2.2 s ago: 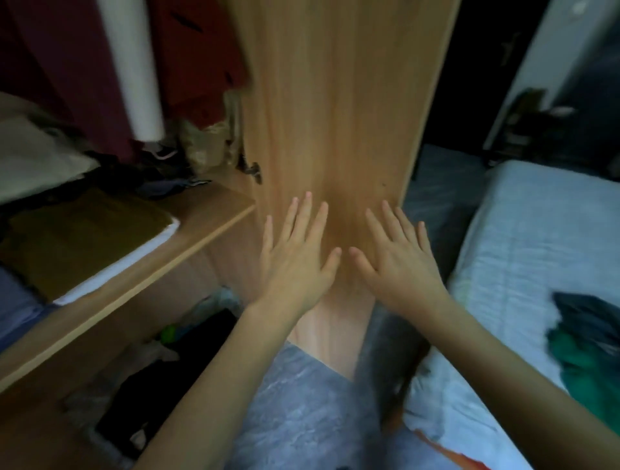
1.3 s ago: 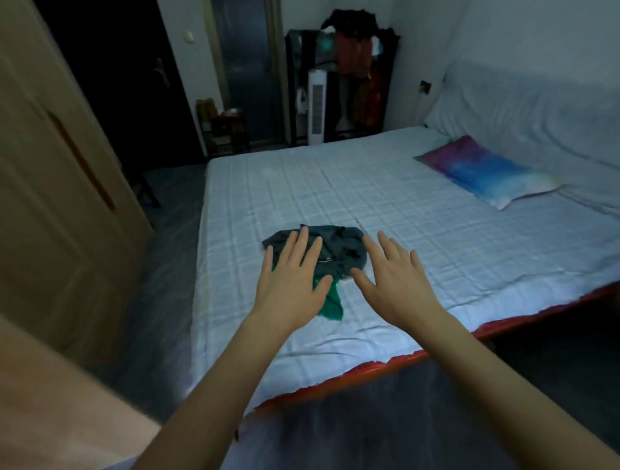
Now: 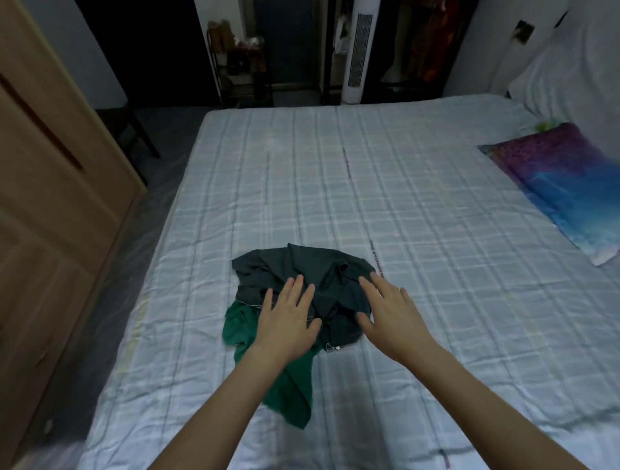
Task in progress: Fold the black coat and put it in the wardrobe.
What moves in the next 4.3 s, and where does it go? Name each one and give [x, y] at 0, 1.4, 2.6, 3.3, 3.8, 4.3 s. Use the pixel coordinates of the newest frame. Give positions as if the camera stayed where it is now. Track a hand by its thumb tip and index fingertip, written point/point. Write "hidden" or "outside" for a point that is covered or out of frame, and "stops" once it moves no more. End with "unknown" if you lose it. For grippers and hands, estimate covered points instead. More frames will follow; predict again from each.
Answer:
dark zip-up coat with patterned front: [315, 283] [322, 274] [490, 268] [422, 218] [394, 198] [373, 229]
left hand: [319, 314]/[310, 278] [336, 227]/[334, 219] [415, 177]/[394, 172] unknown
right hand: [358, 309]/[363, 273] [382, 226]/[379, 221] outside unknown

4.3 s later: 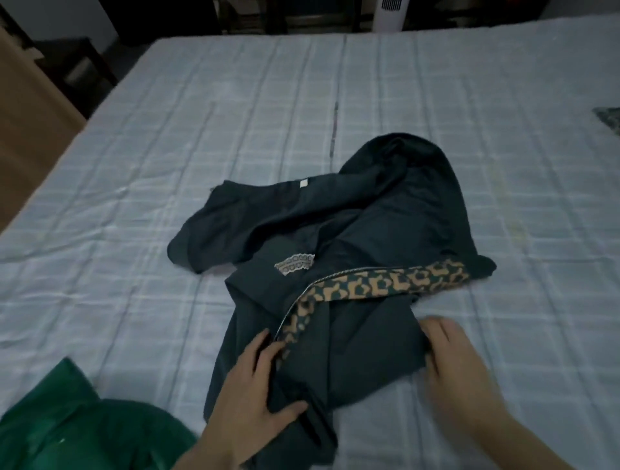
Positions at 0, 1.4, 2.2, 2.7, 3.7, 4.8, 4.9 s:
dark zip-up coat with patterned front: [339, 271] [378, 312] outside hidden hidden hidden hidden
left hand: [310, 411]/[289, 340] outside/[327, 459] outside unknown
right hand: [428, 354]/[413, 328] outside outside unknown

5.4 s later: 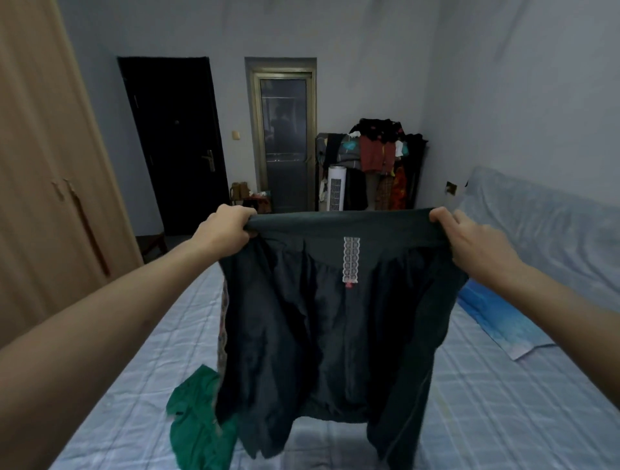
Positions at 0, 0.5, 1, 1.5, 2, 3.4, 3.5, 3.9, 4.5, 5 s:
dark zip-up coat with patterned front: [334, 325] [345, 322] [329, 322] [329, 334] [320, 339] [341, 341] [344, 344] [346, 352] [334, 345] [336, 349]
left hand: [253, 232]/[255, 231] [269, 257]/[261, 255] [285, 289]/[274, 291] [287, 301]/[281, 302] [279, 326]/[278, 321] [346, 377]/[347, 375] [325, 374]/[330, 373] [280, 380]/[277, 383] [217, 314]/[221, 307] [300, 429]/[303, 412]
right hand: [457, 242]/[439, 218] [421, 257]/[412, 252] [378, 290]/[382, 292] [353, 298]/[360, 290] [327, 314]/[326, 304] [335, 360]/[335, 362] [351, 375]/[347, 374] [333, 401]/[331, 383] [331, 409]/[326, 392] [336, 418]/[326, 395]

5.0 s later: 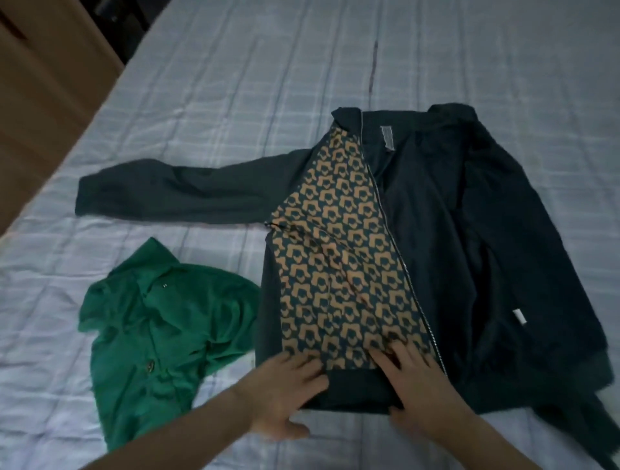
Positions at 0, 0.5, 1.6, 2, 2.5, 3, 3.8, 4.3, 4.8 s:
dark zip-up coat with patterned front: [407, 262] [405, 267] [377, 223] [371, 220] [388, 239] [412, 255] [462, 264] [480, 272] [503, 272]
left hand: [306, 423]/[317, 382] [280, 426]/[291, 392] [315, 166]/[316, 145] [302, 174]/[300, 155] [364, 211]/[369, 191] [522, 330]/[524, 320] [467, 271]/[460, 265] [604, 361]/[581, 309] [584, 290]/outside
right hand: [383, 401]/[369, 344] [357, 386]/[353, 352] [342, 119]/[359, 107] [356, 100]/[360, 101] [466, 226]/[453, 203] [618, 375]/[593, 380] [563, 385]/[563, 372] outside/[615, 328] outside

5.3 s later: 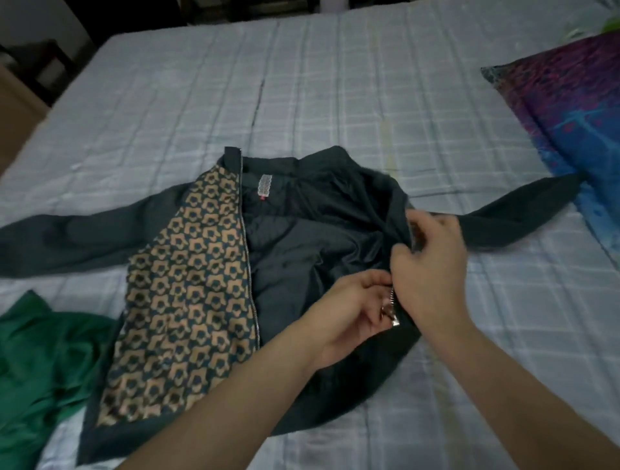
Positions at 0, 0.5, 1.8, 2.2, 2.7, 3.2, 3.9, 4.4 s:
dark zip-up coat with patterned front: [262, 296] [242, 299] [253, 271] [272, 264] [259, 255] [266, 248] [252, 247] [242, 237]
left hand: [376, 327]/[404, 293] [225, 409]/[233, 417] [210, 172]/[214, 166] [219, 150]/[221, 150] [219, 140]/[225, 131] [256, 149]/[254, 150] [222, 152]/[226, 146] [242, 162]/[242, 156]
right hand: [404, 245]/[398, 212] [305, 383]/[296, 354] [294, 162]/[293, 157] [290, 130]/[296, 125] [270, 152]/[286, 145] [292, 122]/[292, 127] [237, 166]/[236, 166] [251, 227]/[243, 222]

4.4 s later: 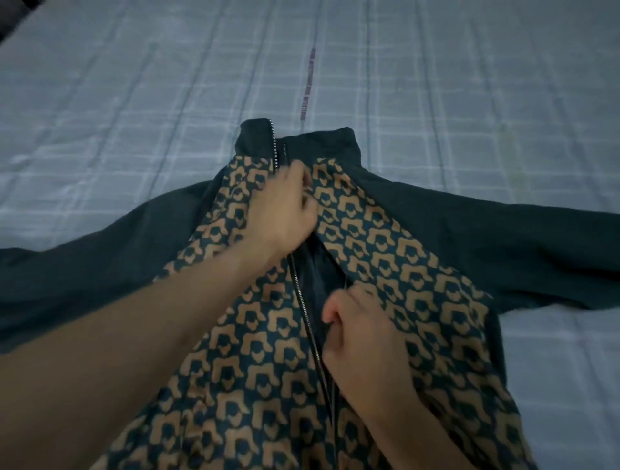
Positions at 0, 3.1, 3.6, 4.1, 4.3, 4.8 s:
dark zip-up coat with patterned front: [315, 339] hidden hidden hidden [309, 423] [255, 350]

